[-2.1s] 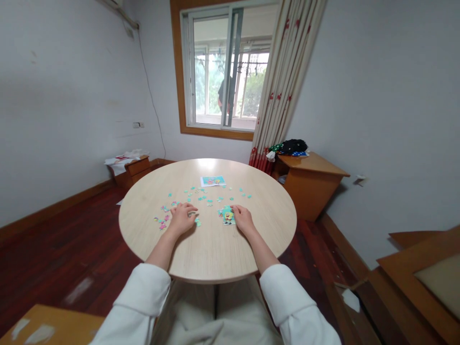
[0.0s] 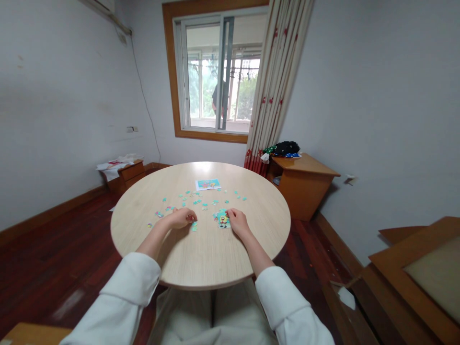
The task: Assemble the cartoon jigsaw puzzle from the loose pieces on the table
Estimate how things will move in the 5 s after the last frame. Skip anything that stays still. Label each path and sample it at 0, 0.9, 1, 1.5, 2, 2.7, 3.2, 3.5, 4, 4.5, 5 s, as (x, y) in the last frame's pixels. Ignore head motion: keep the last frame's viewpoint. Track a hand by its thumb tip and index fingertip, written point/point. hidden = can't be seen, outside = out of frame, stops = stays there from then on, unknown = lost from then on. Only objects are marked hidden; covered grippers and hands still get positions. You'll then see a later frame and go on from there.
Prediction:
small turquoise puzzle piece: (194, 221) (195, 221) (195, 220) (196, 206) (203, 204) (215, 208) (216, 208) (218, 208) (217, 208) (218, 209) hidden
left hand: (193, 223)/(196, 223) (190, 226)/(196, 224) (191, 227)/(196, 225) (200, 207)/(196, 210) (204, 204)/(203, 201) (215, 210)/(216, 208) (216, 209)/(217, 209) (216, 209)/(218, 209) stops

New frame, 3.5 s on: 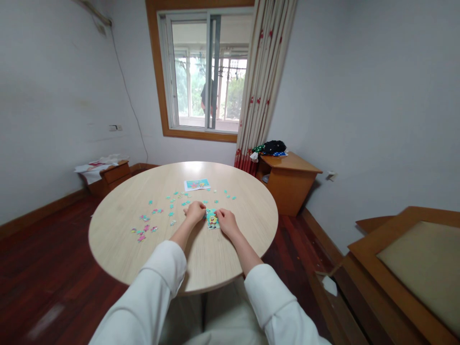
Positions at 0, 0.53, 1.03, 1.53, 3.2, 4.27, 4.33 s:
left hand: (204, 210)/(206, 210) (204, 211)/(206, 211) (204, 211)/(206, 211) (203, 210)/(207, 213) (139, 212)/(134, 216) (134, 209)/(130, 214) (133, 209)/(130, 212)

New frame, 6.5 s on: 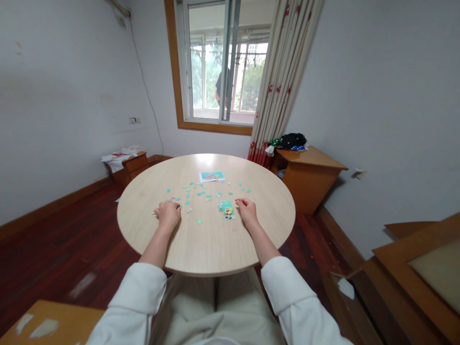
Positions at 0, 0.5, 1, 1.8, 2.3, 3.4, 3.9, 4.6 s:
pale blue puzzle piece: hidden hidden hidden hidden hidden (211, 199) (215, 197) (220, 199)
left hand: (179, 208)/(180, 210) (180, 209)/(187, 208) (183, 209)/(186, 210) (205, 204)/(212, 199) (212, 204)/(217, 205) (212, 203)/(210, 202) (214, 197)/(216, 197) (223, 199)/(221, 199)

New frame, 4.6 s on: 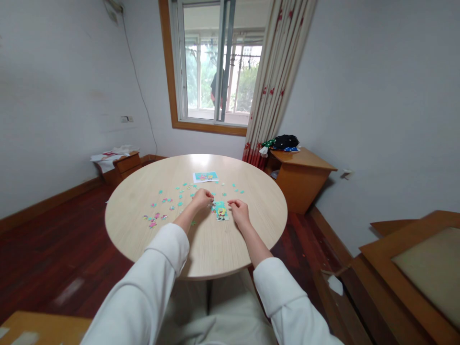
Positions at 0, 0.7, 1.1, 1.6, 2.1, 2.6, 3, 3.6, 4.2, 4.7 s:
left hand: (216, 200)/(213, 200) (211, 201)/(212, 202) (210, 201)/(212, 202) (210, 202)/(212, 202) (209, 203)/(212, 203) (210, 203)/(211, 204) (209, 203)/(212, 205) (224, 217)/(220, 210) (225, 217)/(218, 205) (188, 222)/(181, 208)

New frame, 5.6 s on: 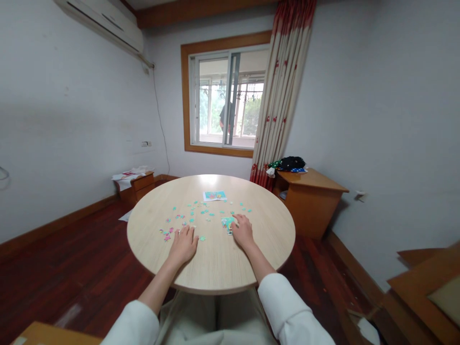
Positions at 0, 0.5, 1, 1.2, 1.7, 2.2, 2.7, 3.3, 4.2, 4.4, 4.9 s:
pink and blue puzzle piece: hidden hidden hidden hidden hidden hidden hidden hidden (187, 221) (188, 222) (216, 225)
left hand: (196, 236)/(194, 229) (195, 238)/(195, 230) (189, 232)/(192, 230) (181, 229)/(185, 229) (178, 230)/(182, 230) (177, 230)/(181, 231) (170, 229)/(173, 227) (189, 224)/(183, 225) (186, 223)/(188, 222) (187, 222)/(189, 222) (218, 224)/(216, 224)
right hand: (233, 223)/(231, 217) (222, 230)/(224, 221) unknown

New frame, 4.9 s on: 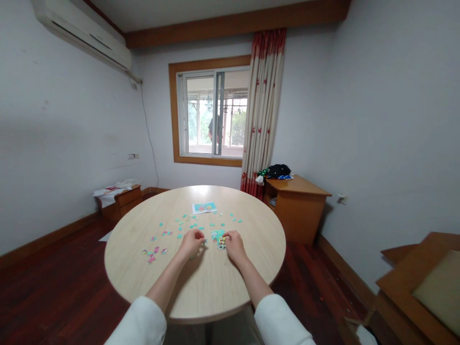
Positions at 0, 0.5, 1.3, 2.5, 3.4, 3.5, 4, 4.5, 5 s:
pink and blue puzzle piece: (203, 241) (212, 241) (214, 241) (214, 243) (211, 244) (211, 244) hidden hidden hidden
left hand: (206, 239)/(203, 240) (212, 243)/(213, 244) (213, 241)/(214, 242) (212, 242)/(215, 244) (210, 245)/(213, 245) (211, 245)/(213, 245) (212, 244)/(213, 246) (209, 243)/(214, 240) (206, 243)/(211, 241)
right hand: (228, 238)/(222, 237) (223, 242)/(218, 239) stops

